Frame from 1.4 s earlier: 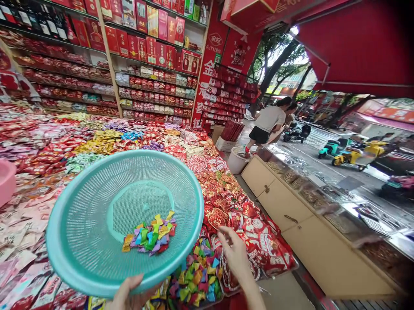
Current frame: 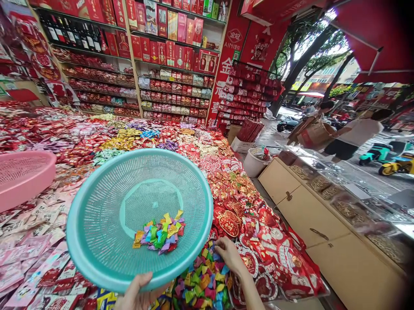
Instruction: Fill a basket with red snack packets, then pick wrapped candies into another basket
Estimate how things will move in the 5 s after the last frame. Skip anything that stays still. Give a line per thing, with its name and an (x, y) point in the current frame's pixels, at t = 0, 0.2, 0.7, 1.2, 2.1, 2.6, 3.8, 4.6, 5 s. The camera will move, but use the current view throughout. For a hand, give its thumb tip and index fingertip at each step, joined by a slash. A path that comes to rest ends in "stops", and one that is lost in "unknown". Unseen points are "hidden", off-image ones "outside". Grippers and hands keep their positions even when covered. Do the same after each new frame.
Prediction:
teal plastic basket: (142, 218) (145, 219) (156, 220) (159, 221) (140, 220) (137, 221) (145, 227) (142, 224) (142, 224)
dark blue wrapped candy: hidden (219, 249) (198, 230) (188, 225) hidden hidden hidden hidden hidden
left hand: (155, 270)/(151, 250) (157, 270)/(153, 250) (163, 273)/(163, 258) (162, 275)/(161, 259) (159, 276)/(155, 254) (156, 276)/(152, 260) (156, 285)/(156, 277) (159, 281)/(155, 264) (158, 281)/(154, 262)
right hand: (217, 246)/(215, 248) (221, 244)/(220, 248) (206, 224)/(206, 231) (191, 222)/(189, 223) (215, 241)/(212, 240) (216, 242)/(215, 244) (199, 223)/(196, 214) (219, 256)/(216, 253) (219, 258)/(217, 256)

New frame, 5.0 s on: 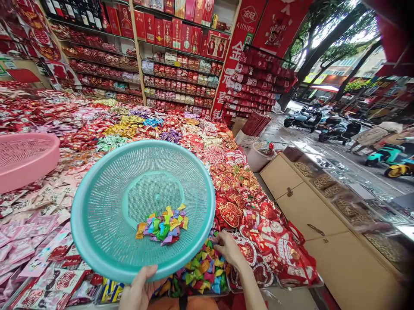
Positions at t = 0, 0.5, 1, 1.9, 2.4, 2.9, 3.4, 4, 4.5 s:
teal plastic basket: (144, 210) (144, 211) (143, 210) (137, 209) (131, 210) (128, 210) (135, 211) (134, 210) (130, 209)
purple wrapped candy: hidden (225, 227) (184, 211) (180, 214) (176, 212) stops
green wrapped candy: hidden hidden hidden hidden hidden (218, 235) (211, 213) (179, 229) (177, 227)
left hand: (161, 264)/(156, 246) (159, 265)/(155, 259) (157, 264)/(155, 262) (156, 265)/(155, 252) (153, 265)/(149, 245) (152, 266)/(145, 245) (154, 263)/(150, 248) (154, 266)/(150, 248) (153, 262)/(149, 245)
right hand: (218, 245)/(216, 244) (224, 219)/(226, 225) (192, 210)/(190, 213) (219, 230)/(217, 231) (218, 233)/(217, 234) (219, 232)/(220, 236) (215, 208)/(215, 214) (204, 208)/(201, 203) (220, 229)/(220, 237)

